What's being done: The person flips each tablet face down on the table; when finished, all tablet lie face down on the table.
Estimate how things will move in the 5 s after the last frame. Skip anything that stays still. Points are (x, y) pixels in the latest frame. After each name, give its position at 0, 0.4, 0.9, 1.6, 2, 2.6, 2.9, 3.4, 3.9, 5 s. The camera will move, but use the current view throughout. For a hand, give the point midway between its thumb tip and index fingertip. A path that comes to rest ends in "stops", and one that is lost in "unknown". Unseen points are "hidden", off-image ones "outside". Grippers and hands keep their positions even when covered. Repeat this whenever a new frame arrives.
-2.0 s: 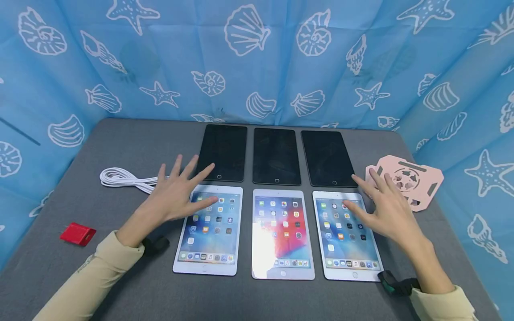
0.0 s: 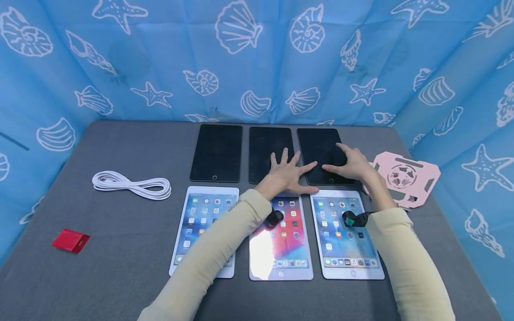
space gray tablet with black screen: (325, 155) (325, 155) (326, 155) (327, 150) (329, 146) (323, 141) (313, 137) (302, 142) (307, 147) (316, 154)
right hand: (337, 154) (343, 159) (341, 160) (347, 153) (347, 151) (338, 147) (322, 147) (314, 166) (319, 168) (330, 173)

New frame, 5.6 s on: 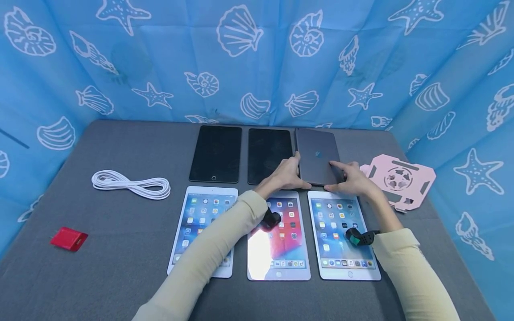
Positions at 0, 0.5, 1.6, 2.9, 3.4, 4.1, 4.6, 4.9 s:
left hand: (309, 167) (311, 166) (312, 167) (305, 167) (271, 157) (257, 162) (261, 166) (261, 166)
right hand: (333, 175) (336, 174) (335, 173) (323, 165) (306, 155) (288, 167) (291, 170) (292, 170)

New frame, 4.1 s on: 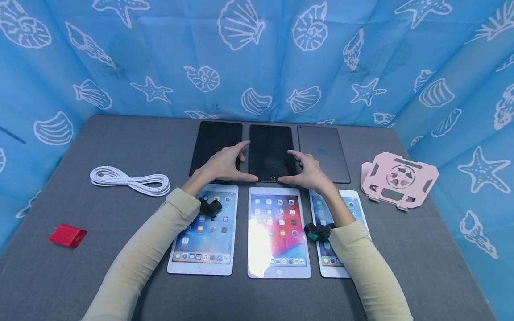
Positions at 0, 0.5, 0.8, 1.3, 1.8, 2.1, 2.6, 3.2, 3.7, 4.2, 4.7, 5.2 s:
space gray tablet with black screen: (271, 153) (271, 153) (271, 153) (272, 153) (272, 153) (272, 154) (273, 150) (274, 146) (277, 140) (279, 136) (280, 136) (276, 136)
left hand: (258, 159) (262, 163) (262, 163) (262, 163) (261, 163) (261, 163) (261, 164) (264, 163) (274, 160) (280, 158) (278, 143) (281, 135)
right hand: (290, 164) (292, 167) (293, 167) (292, 167) (293, 167) (294, 167) (294, 163) (294, 155) (292, 149) (291, 147) (290, 147) (281, 153)

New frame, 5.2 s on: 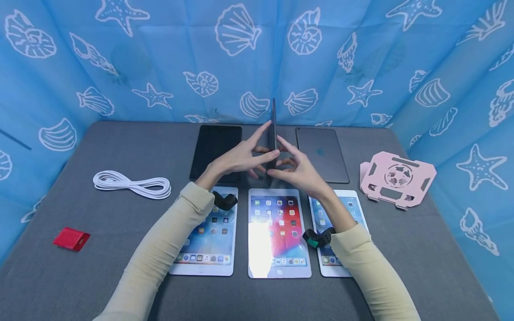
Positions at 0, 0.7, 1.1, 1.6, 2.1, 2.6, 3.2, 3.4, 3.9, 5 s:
space gray tablet with black screen: (273, 137) (265, 139) (263, 140) (262, 141) (264, 149) (265, 151) (268, 153) stops
left hand: (279, 136) (270, 136) (265, 134) (261, 137) (258, 151) (257, 156) (260, 161) stops
right hand: (279, 154) (275, 167) (273, 169) (274, 170) (280, 170) (283, 170) (287, 171) stops

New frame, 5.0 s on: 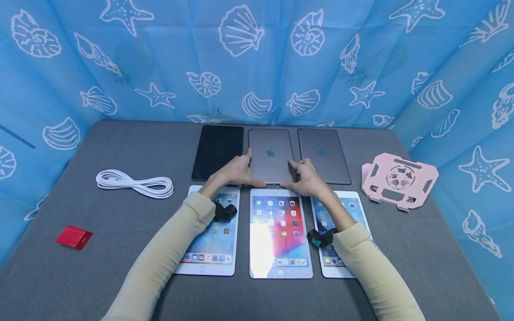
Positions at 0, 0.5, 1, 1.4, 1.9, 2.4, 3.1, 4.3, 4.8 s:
left hand: (263, 165) (263, 163) (263, 163) (266, 164) (252, 162) (220, 159) (204, 164) (207, 161) (207, 161)
right hand: (290, 171) (291, 171) (290, 171) (289, 167) (264, 161) (248, 161) (243, 167) stops

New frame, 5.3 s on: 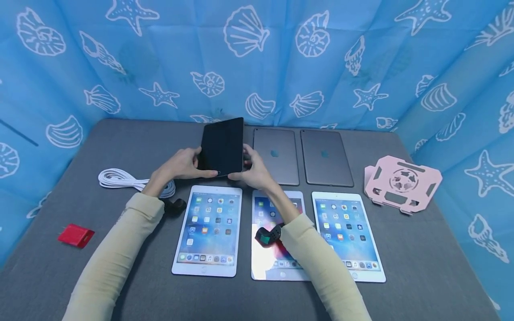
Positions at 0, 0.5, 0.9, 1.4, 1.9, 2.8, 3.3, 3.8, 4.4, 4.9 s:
space gray tablet with black screen: (222, 148) (225, 146) (227, 144) (233, 140) (233, 137) (232, 138) (227, 138) (223, 141) (214, 143) (211, 144)
left hand: (212, 159) (217, 160) (220, 160) (230, 160) (233, 158) (235, 138) (234, 143) (224, 142) (211, 147) (206, 147)
right hand: (239, 159) (243, 156) (245, 154) (244, 148) (239, 147) (235, 154) (231, 160) (232, 168) (229, 172) (229, 173)

